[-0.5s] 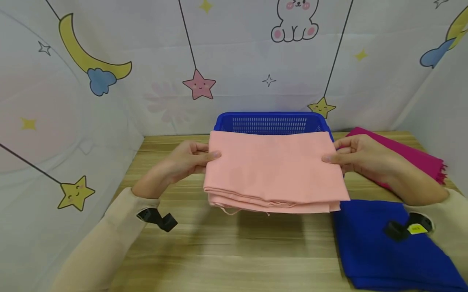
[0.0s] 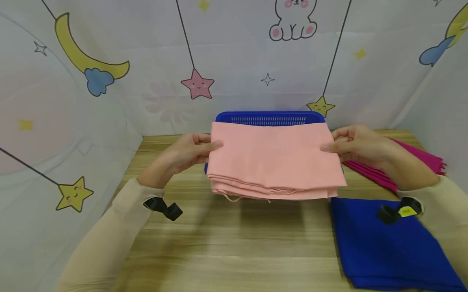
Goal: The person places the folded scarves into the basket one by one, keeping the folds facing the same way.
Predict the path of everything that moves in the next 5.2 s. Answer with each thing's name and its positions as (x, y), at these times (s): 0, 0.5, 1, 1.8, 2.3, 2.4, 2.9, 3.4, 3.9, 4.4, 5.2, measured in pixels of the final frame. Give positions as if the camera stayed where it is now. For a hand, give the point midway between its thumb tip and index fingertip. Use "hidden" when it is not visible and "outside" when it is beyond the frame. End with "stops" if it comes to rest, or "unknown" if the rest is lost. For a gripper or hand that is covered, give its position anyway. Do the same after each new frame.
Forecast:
light pink folded scarf: (274, 159) (277, 149) (278, 143) (275, 137) (272, 136) (273, 137) (274, 139) (273, 142) (272, 145) (271, 147) (271, 149)
left hand: (219, 143) (222, 132) (225, 128) (225, 123) (225, 124) (226, 124) (230, 127) (231, 127) (232, 131) (233, 135) (235, 137)
right hand: (316, 150) (318, 140) (319, 132) (311, 124) (306, 124) (306, 124) (305, 126) (303, 132) (301, 134) (298, 137) (298, 138)

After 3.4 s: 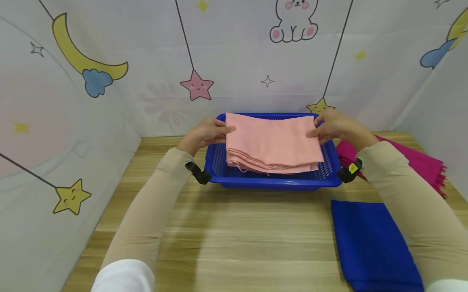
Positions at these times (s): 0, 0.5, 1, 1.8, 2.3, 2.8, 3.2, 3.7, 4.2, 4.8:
light pink folded scarf: (273, 144) (272, 147) (271, 149) (271, 151) (271, 153) stops
left hand: (230, 128) (232, 133) (233, 137) (235, 139) (236, 140) (236, 141) (236, 142) (235, 144) (232, 137) (231, 132)
right hand: (304, 134) (301, 137) (298, 139) (298, 141) (298, 141) (297, 141) (298, 143) (297, 145) (294, 141) (298, 138)

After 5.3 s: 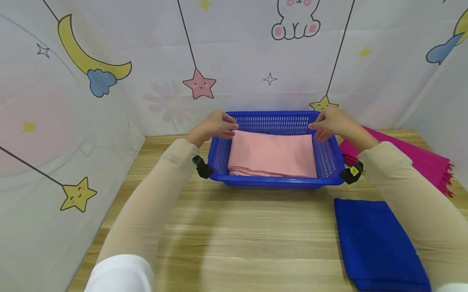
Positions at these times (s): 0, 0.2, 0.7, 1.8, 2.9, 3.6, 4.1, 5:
left hand: (233, 126) (231, 123) (228, 120) (212, 120) (213, 126) stops
right hand: (305, 129) (307, 127) (315, 128) (334, 164) (332, 225) (337, 242) (339, 248) (339, 249)

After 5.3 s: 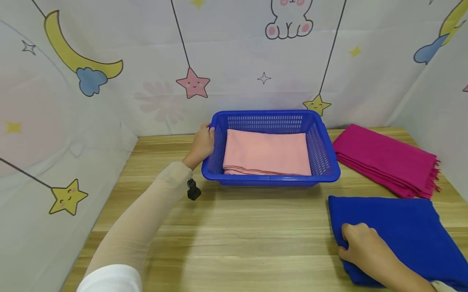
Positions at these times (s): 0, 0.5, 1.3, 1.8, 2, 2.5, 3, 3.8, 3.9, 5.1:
dark blue folded scarf: (389, 239) (389, 240) (386, 241) (383, 242) (380, 242) (373, 242) (365, 243) (351, 243) (351, 244) (339, 243)
right hand: (338, 245) (340, 244) (335, 246) (331, 247) (328, 247) (320, 247) (313, 247) (298, 246) (297, 246) (287, 246)

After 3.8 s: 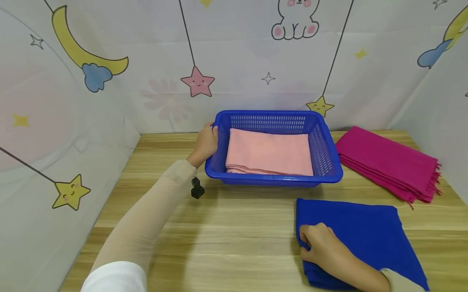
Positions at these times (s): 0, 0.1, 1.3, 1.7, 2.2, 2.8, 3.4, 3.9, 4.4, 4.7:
dark blue folded scarf: (354, 243) (353, 244) (342, 243) (338, 242) (332, 243) (326, 243) (319, 242) (313, 243) (308, 243) (305, 243)
right hand: (300, 246) (299, 245) (289, 245) (284, 246) (279, 246) (274, 246) (267, 247) (262, 246) (257, 248) (255, 248)

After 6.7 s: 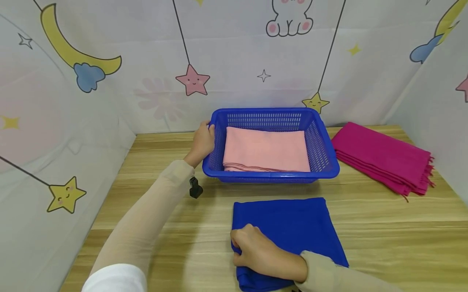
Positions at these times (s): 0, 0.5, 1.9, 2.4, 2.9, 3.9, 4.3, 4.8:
left hand: (208, 123) (208, 123) (193, 141) (191, 153) (192, 168) (220, 202) (228, 213) (232, 219)
right hand: (235, 251) (230, 254) (282, 225) (302, 217) (317, 211) (321, 227) stops

